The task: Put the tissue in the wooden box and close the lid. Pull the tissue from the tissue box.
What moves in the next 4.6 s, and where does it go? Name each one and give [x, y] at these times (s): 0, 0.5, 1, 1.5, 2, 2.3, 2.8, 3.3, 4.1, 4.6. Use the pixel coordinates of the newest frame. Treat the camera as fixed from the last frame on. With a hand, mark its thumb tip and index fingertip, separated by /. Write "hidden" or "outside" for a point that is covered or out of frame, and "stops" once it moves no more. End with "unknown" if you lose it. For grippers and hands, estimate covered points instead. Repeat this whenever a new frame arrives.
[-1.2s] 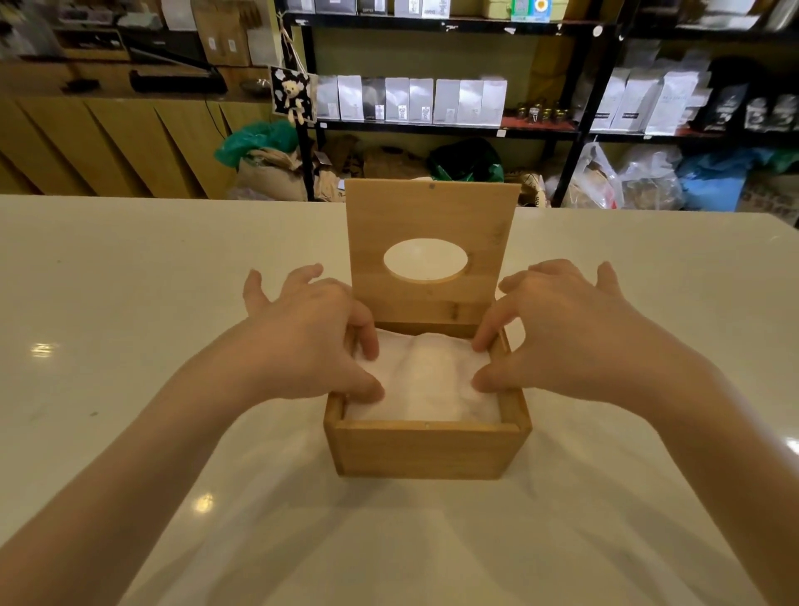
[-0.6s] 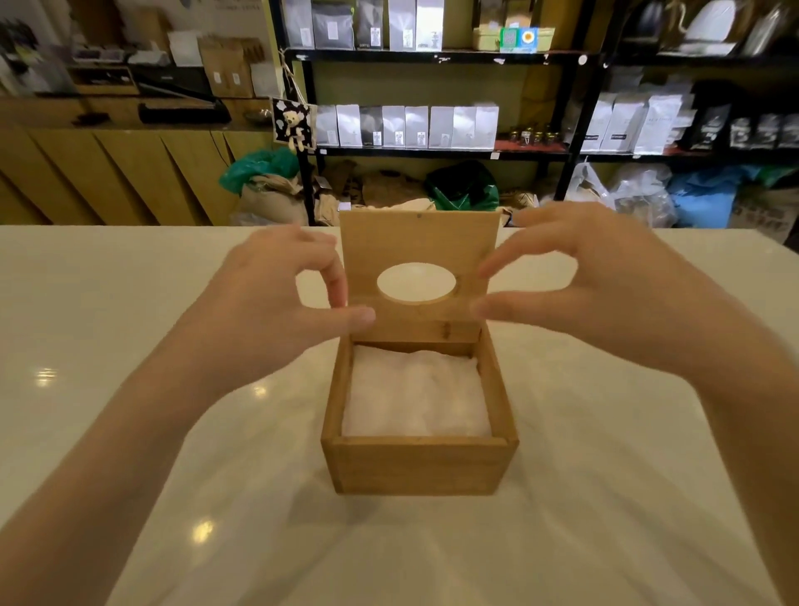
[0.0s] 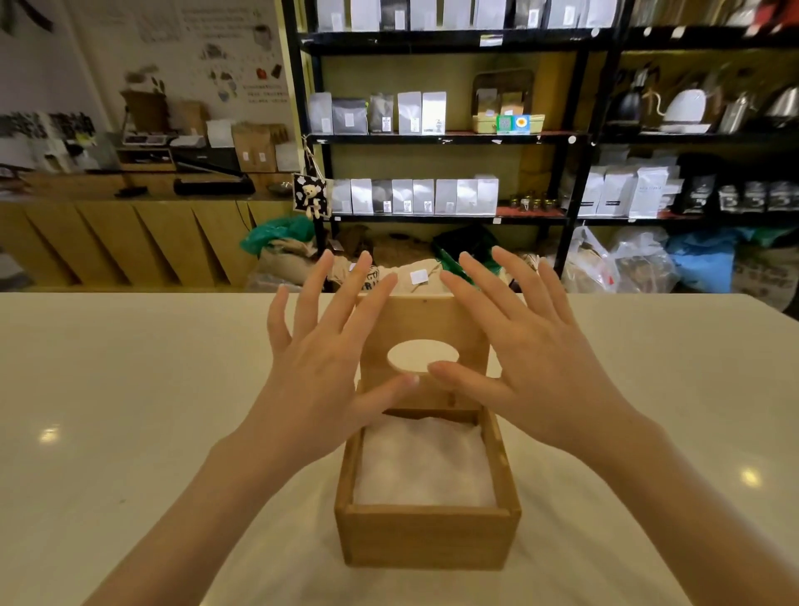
wooden tissue box lid with oval hole: [423, 352] [424, 401] [425, 445] stops
white tissue: [424, 462] [424, 462] [424, 462] [424, 462] [424, 462] [424, 462] [405, 445] [416, 446] [423, 422] [424, 416]
left hand: [427, 371]/[395, 270] [397, 452]/[387, 351] [384, 560]/[386, 457] [379, 520]/[402, 489] [412, 463]/[413, 371] [411, 476]/[412, 371] [417, 473]/[417, 369] [415, 474]/[417, 373] [429, 433]/[428, 411] [403, 405]/[408, 382]
right hand: [427, 355]/[436, 272] [431, 461]/[447, 349] [438, 581]/[453, 461] [460, 515]/[459, 483] [410, 432]/[400, 430] [390, 447]/[393, 446] [396, 442]/[403, 453] [419, 434]/[423, 439] [428, 428]/[420, 334] [445, 427]/[440, 414]

